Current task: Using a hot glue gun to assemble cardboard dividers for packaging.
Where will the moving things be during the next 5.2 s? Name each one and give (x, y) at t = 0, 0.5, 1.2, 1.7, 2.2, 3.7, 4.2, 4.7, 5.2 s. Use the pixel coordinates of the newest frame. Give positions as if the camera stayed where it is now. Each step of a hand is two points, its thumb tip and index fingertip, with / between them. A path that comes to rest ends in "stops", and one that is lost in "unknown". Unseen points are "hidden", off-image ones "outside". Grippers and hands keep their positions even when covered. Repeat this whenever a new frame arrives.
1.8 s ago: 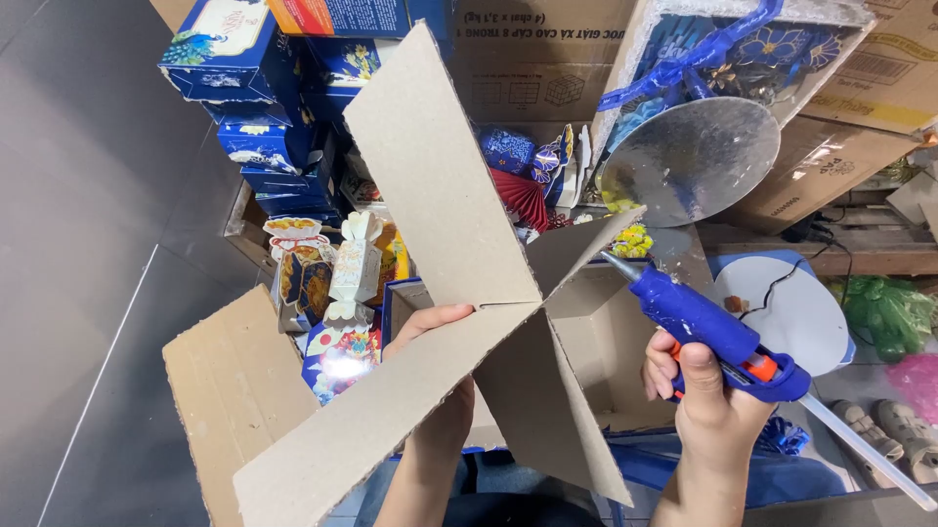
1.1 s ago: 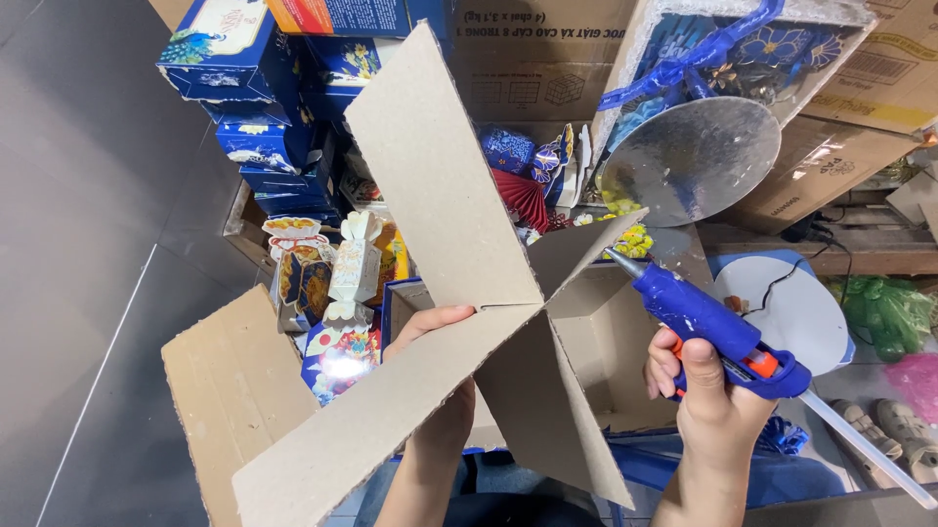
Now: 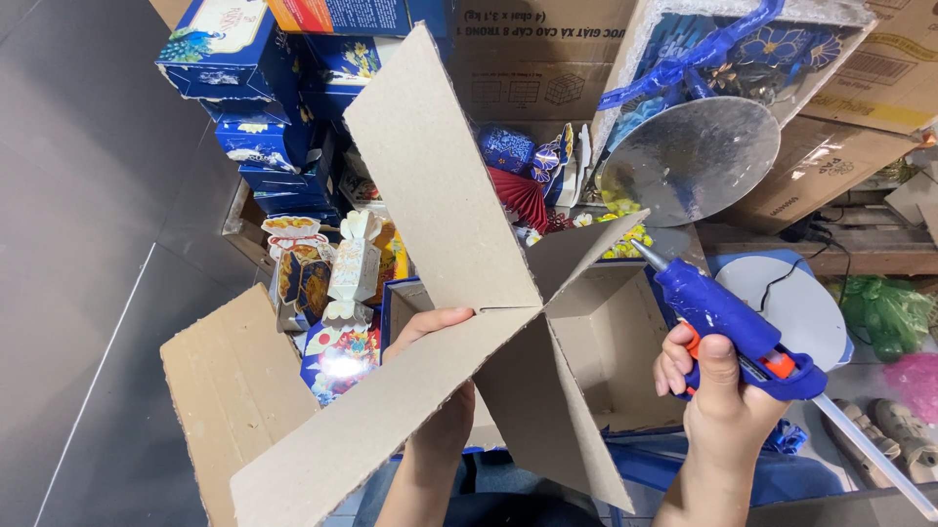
blue hot glue gun: (727, 319) (722, 320) (725, 318) (728, 316) (727, 314) (736, 313) (738, 312) (741, 312) (747, 311)
left hand: (434, 362)/(460, 311) (435, 356)/(460, 312) (431, 362)/(460, 311) (443, 361)/(460, 312) (429, 364)/(457, 311) (419, 371)/(456, 316) (421, 372)/(456, 317) (420, 375)/(455, 317) (421, 380)/(459, 316)
right hand: (714, 334)/(682, 340) (707, 335)/(677, 338) (711, 332)/(684, 332) (713, 329)/(683, 330) (713, 326)/(685, 329) (721, 326)/(690, 325) (723, 325)/(693, 324) (727, 324)/(697, 324) (730, 321)/(703, 324)

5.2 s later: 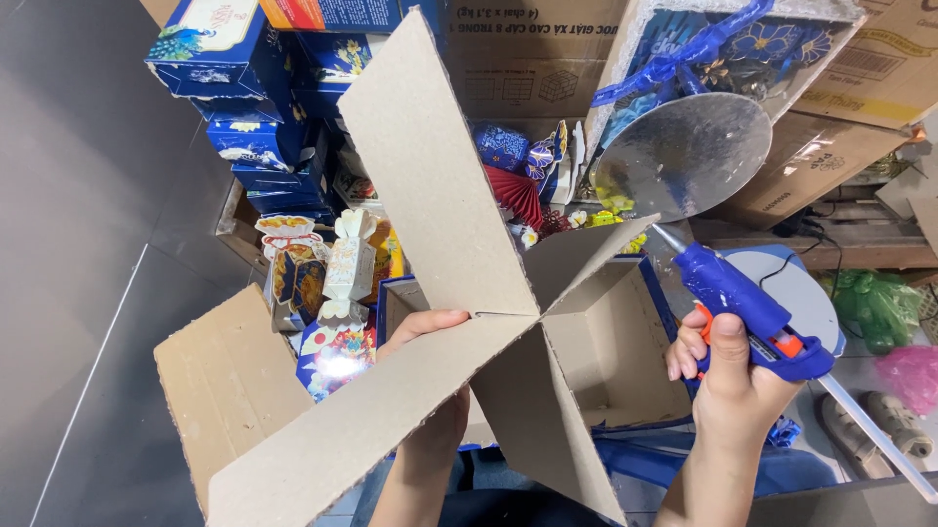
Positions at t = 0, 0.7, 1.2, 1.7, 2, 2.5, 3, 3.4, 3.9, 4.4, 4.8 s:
cross-shaped cardboard divider: (491, 313) (496, 314) (490, 315) (485, 303) (472, 273) (474, 282) (533, 299) stops
blue hot glue gun: (740, 305) (752, 300) (748, 301) (734, 327) (701, 341) (870, 309) (783, 393) (722, 382) (705, 383) stops
left hand: (417, 377)/(455, 313) (428, 371)/(461, 314) (430, 358)/(455, 313) (437, 329)/(451, 308) (446, 299)/(452, 287) (450, 289)/(444, 319) (498, 307)/(482, 336) (495, 317)/(478, 368) (493, 317)/(497, 308) stops
right hand: (724, 315)/(697, 318) (736, 311)/(706, 315) (732, 308)/(707, 315) (728, 350)/(686, 345) (690, 362)/(654, 353) (857, 359)/(808, 327) (778, 425)/(718, 432) (717, 404)/(671, 410) (693, 399)/(655, 411) (691, 398)/(656, 413) (684, 398)/(649, 413)

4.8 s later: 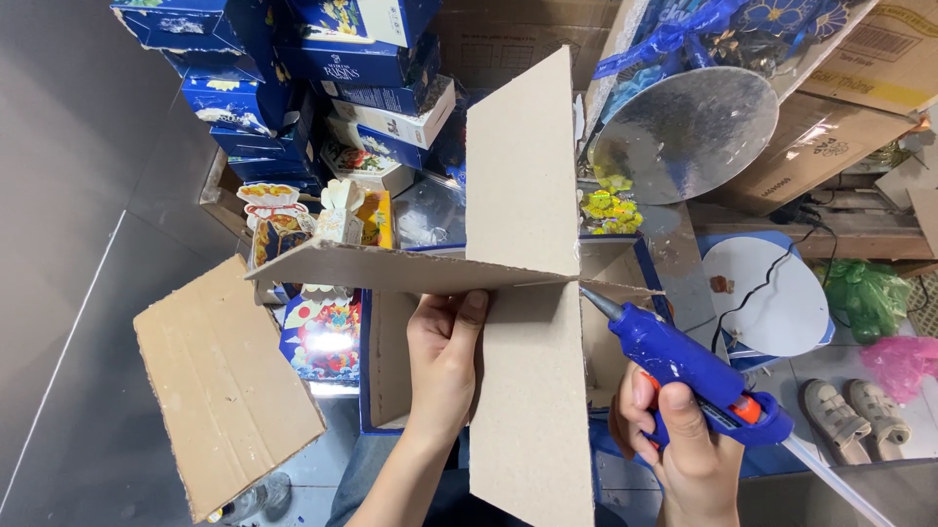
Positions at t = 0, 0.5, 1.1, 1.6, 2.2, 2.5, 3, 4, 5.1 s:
right hand: (671, 384)/(634, 397) (632, 397)/(627, 401) (631, 390)/(629, 410) (630, 392)/(627, 416) (631, 391)/(629, 411) (633, 389)/(631, 416) (631, 391)/(628, 412) (631, 397)/(621, 386) (622, 400)/(622, 411)

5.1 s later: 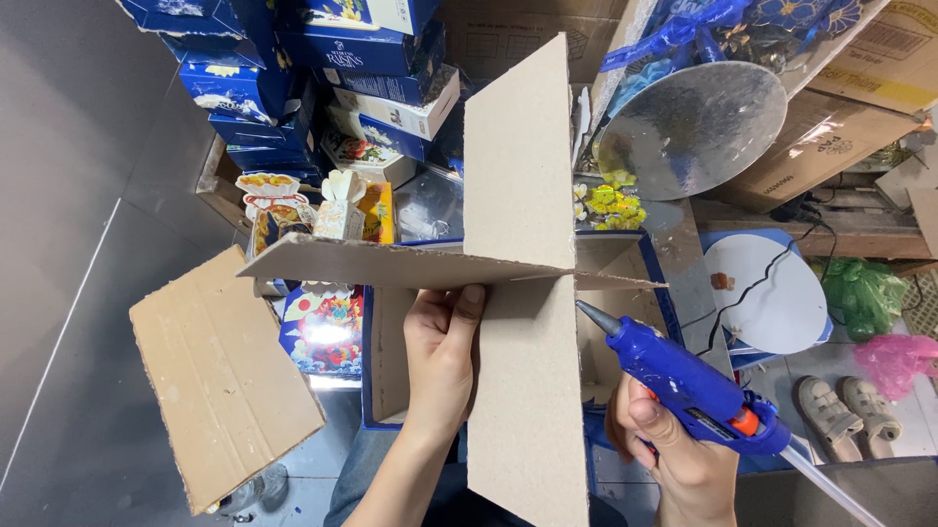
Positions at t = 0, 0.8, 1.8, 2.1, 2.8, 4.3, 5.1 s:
cross-shaped cardboard divider: (516, 278) (514, 275) (513, 274) (509, 272) (507, 271) (496, 265) (493, 262)
left hand: (472, 291)/(475, 277) (471, 288)/(477, 274) (471, 288)/(477, 271) (467, 286)/(471, 270) (465, 286)/(471, 271) (455, 283)/(457, 266) (451, 281)/(452, 263)

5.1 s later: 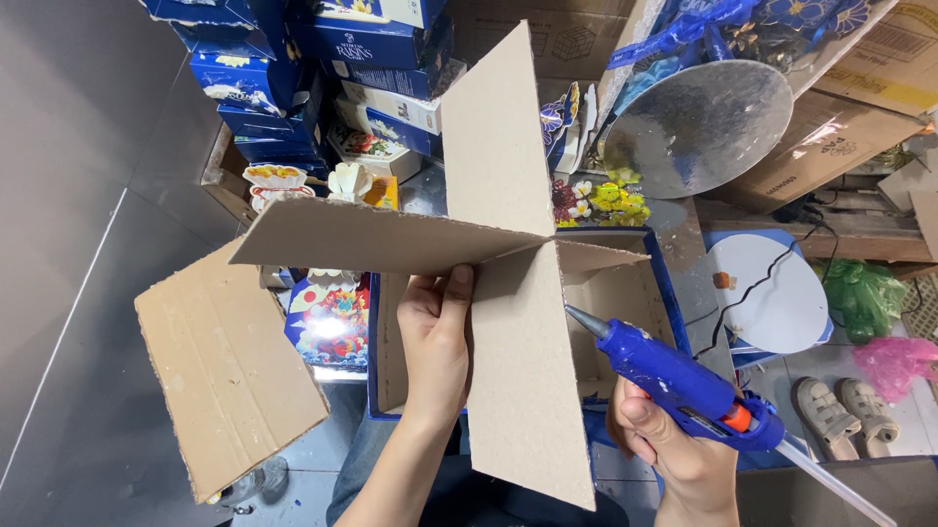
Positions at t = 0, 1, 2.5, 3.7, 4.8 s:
cross-shaped cardboard divider: (501, 253) (497, 254) (387, 266) (441, 224) (440, 261)
blue hot glue gun: (674, 378) (672, 379) (631, 344) (740, 201) (764, 264)
left hand: (460, 272)/(461, 254) (458, 273)/(457, 255) (368, 271)/(396, 261) (420, 261)/(426, 248) (402, 306)/(406, 261)
right hand: (625, 398)/(626, 403) (623, 399)/(625, 409) (582, 365)/(544, 343) (689, 202)/(667, 214) (705, 245)/(678, 234)

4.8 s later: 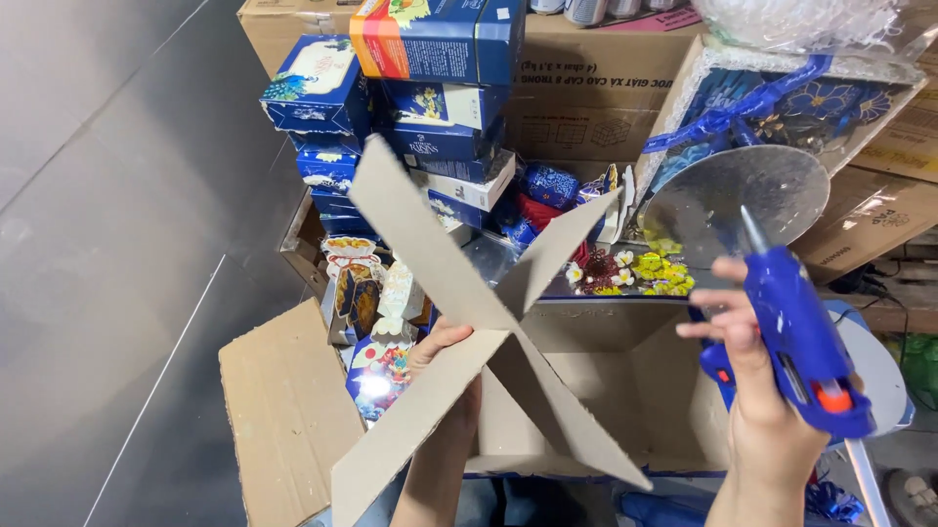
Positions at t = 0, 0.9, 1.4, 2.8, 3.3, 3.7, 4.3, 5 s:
cross-shaped cardboard divider: (495, 325) (472, 373) (468, 368) (471, 364) stops
blue hot glue gun: (794, 337) (770, 383) (768, 386) (765, 385) (752, 380) (753, 381) (749, 385) (741, 388)
left hand: (462, 365)/(465, 325) (442, 381)/(461, 357) (441, 378)/(458, 357) (446, 373)/(460, 355) stops
right hand: (737, 318)/(713, 307) (711, 371)/(699, 406) (709, 369)/(696, 398) (704, 371)/(698, 398) (695, 365)/(691, 396) (695, 365)/(693, 399) (687, 369)/(691, 391) (682, 372)/(690, 406)

